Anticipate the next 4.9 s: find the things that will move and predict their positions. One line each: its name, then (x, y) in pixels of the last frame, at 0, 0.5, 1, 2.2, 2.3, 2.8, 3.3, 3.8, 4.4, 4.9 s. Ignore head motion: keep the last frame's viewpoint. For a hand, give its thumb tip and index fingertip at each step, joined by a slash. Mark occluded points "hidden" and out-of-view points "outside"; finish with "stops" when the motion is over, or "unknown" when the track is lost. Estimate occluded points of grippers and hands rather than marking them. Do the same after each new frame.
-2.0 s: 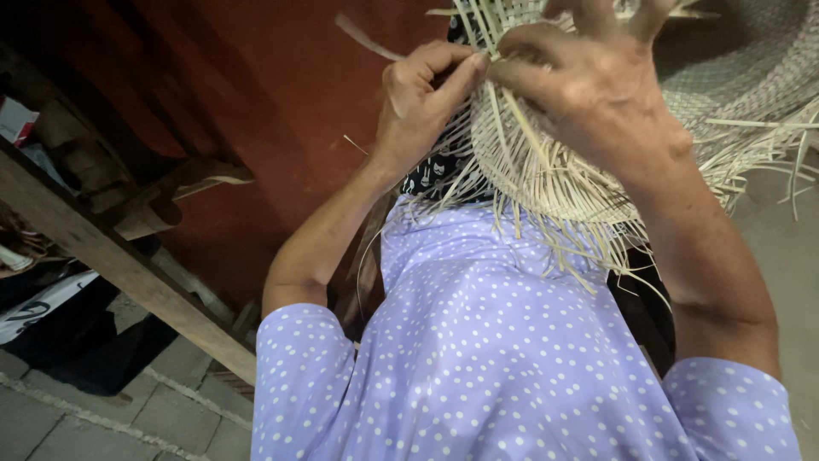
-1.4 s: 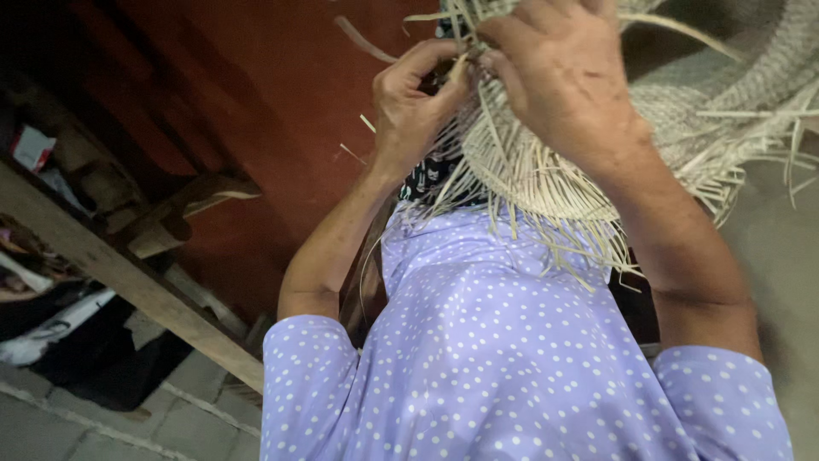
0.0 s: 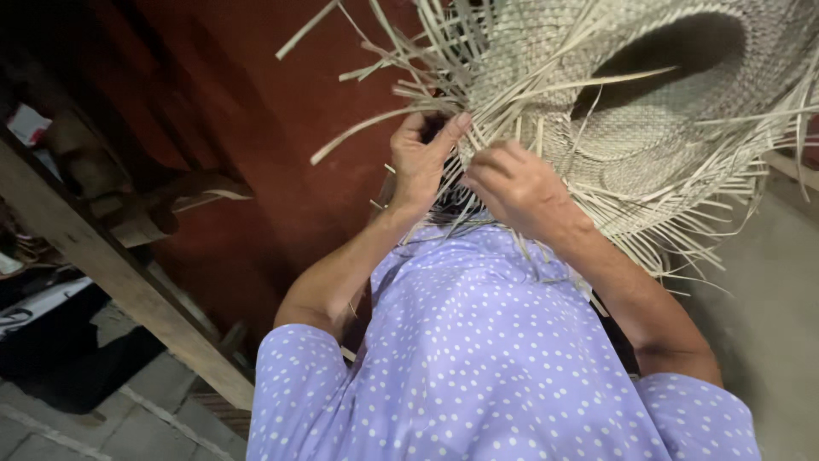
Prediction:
partly woven straw hat: (633, 96) (631, 101) (619, 104) (629, 99) (632, 98) (623, 101) (626, 103) (634, 104) (625, 85) (623, 89)
left hand: (467, 115)/(456, 115) (472, 132)/(447, 117) (476, 122)/(469, 119) (463, 129)/(466, 131) (463, 127)/(466, 133) (463, 128)/(466, 126) (468, 131)/(469, 125) (474, 133)/(468, 133) (461, 122)/(465, 122) (470, 125)/(469, 114)
right hand: (462, 175)/(464, 165) (477, 128)/(478, 121) (497, 141)/(528, 101) (478, 103)/(492, 111) (489, 104)/(500, 104) (481, 113)/(470, 108) (487, 103)/(467, 96) (477, 114)/(479, 105) (491, 139)/(473, 133) (469, 113)/(480, 105)

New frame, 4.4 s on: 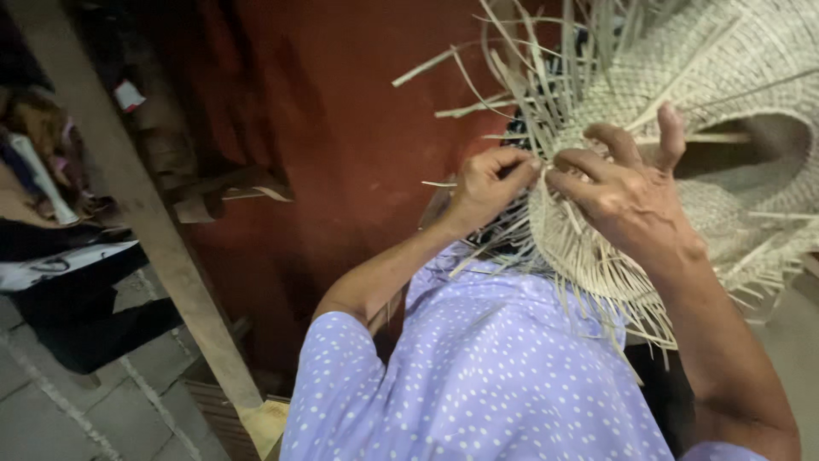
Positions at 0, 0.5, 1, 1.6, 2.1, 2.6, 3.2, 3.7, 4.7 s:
partly woven straw hat: (701, 160) (699, 163) (696, 162) (684, 169) (684, 166) (692, 163) (684, 168) (684, 169) (696, 166)
left hand: (538, 165)/(541, 166) (545, 170)/(545, 160) (549, 155)/(554, 165) (554, 161)/(548, 160) (547, 169)/(539, 165) (545, 161)/(543, 155) (552, 163)/(534, 136) (527, 164)/(535, 167) (546, 167)/(552, 171)
right hand: (562, 185)/(549, 176) (548, 159)/(560, 153) (565, 195)/(554, 182) (517, 379)/(493, 311) (473, 282)/(489, 245) (558, 165)/(559, 149) (501, 242)/(469, 252) (512, 248)/(485, 206) (535, 188)/(543, 183)

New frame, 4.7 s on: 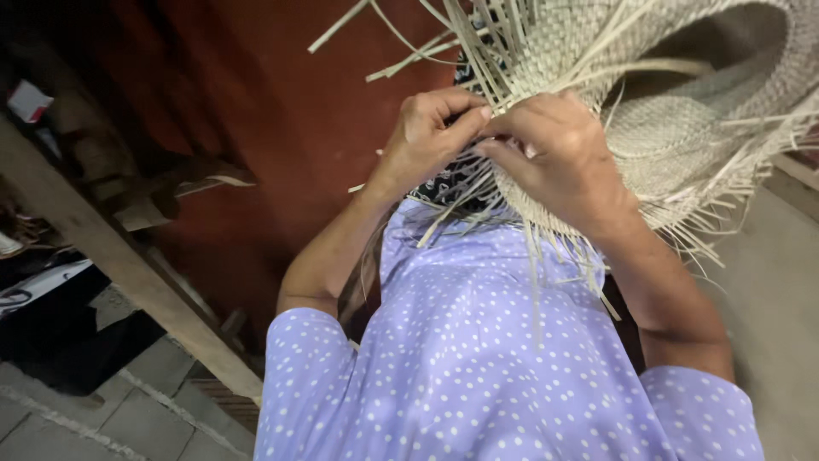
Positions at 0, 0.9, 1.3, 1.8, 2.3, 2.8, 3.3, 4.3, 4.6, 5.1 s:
partly woven straw hat: (653, 87) (636, 97) (654, 93) (664, 94) (669, 91) (669, 91) (640, 88) (620, 91) (634, 88) (635, 86)
left hand: (489, 115)/(497, 118) (484, 105)/(483, 120) (483, 109)/(489, 108) (486, 107)/(486, 116) (495, 102)/(490, 109) (495, 103)/(495, 94) (491, 89)/(484, 88) (475, 95)/(475, 102) (472, 94)/(479, 107) (483, 96)/(492, 97)

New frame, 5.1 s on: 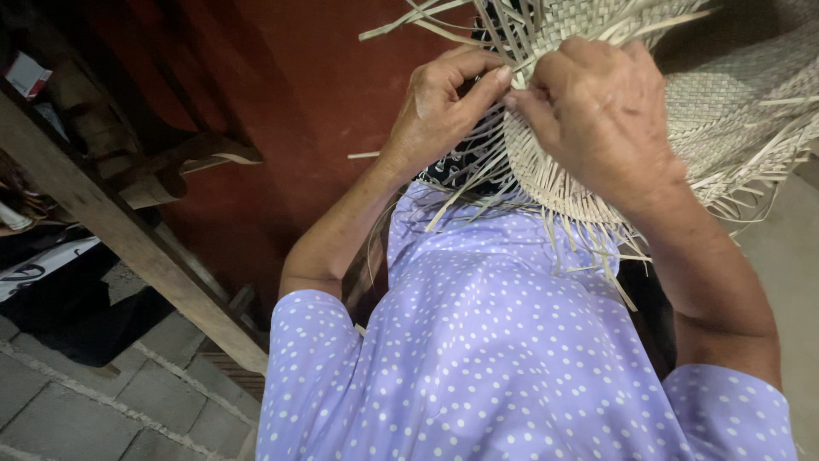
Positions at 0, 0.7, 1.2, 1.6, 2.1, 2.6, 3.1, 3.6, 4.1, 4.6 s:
partly woven straw hat: (678, 64) (693, 69) (692, 75) (700, 76) (688, 66) (685, 62) (681, 60) (689, 49) (652, 72) (662, 67)
left hand: (508, 74)/(517, 75) (506, 76)/(507, 84) (515, 67)/(529, 64) (513, 72)/(523, 71) (507, 76)/(505, 70) (501, 63)/(515, 67) (515, 65)/(510, 68) (503, 66)/(486, 87) (484, 102)/(483, 109) (497, 88)/(497, 86)
right hand: (510, 93)/(550, 96) (535, 59)/(542, 58) (520, 77)/(529, 70) (523, 66)/(524, 82) (525, 57)/(523, 43) (531, 93)/(511, 66) (500, 29)/(518, 18) (518, 94)/(522, 96) (512, 151)/(489, 138) (498, 105)/(496, 81)

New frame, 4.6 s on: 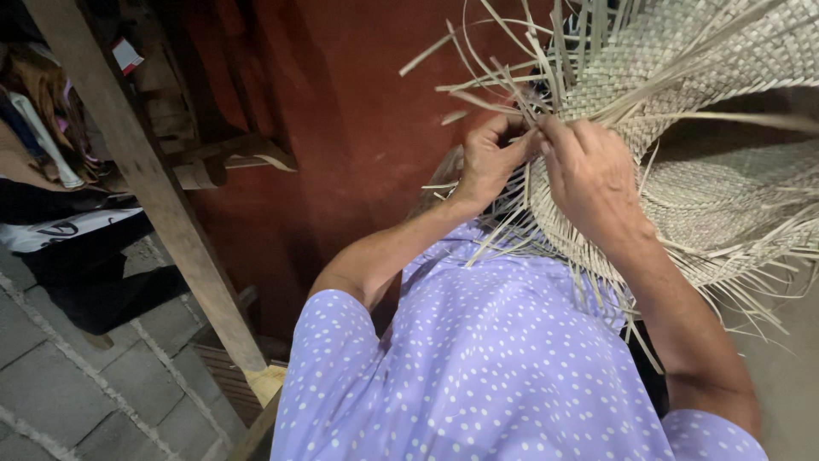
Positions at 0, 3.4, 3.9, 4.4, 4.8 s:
partly woven straw hat: (691, 134) (673, 136) (673, 134) (694, 134) (719, 145)
left hand: (542, 131)/(542, 130) (530, 115)/(535, 120) (534, 110)/(534, 125) (541, 113)/(533, 127) (547, 132)/(544, 147)

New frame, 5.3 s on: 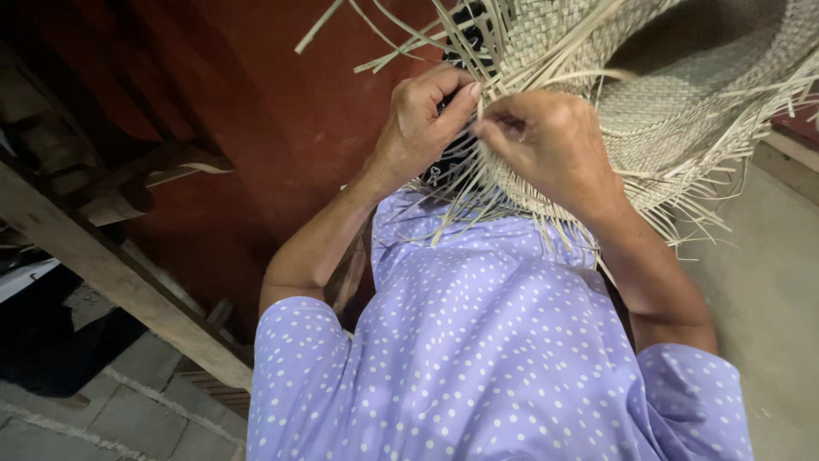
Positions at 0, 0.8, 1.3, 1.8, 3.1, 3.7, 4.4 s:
left hand: (477, 89)/(479, 104) (482, 92)/(486, 96) (490, 90)/(490, 84) (488, 76)/(495, 80) (495, 68)/(484, 67) (495, 49)/(489, 62) (484, 72)/(494, 73)
right hand: (481, 125)/(488, 124) (512, 88)/(513, 76) (485, 79)/(496, 70) (488, 82)/(494, 79) (510, 55)/(508, 48) (477, 82)/(499, 80) (504, 71)/(526, 81)

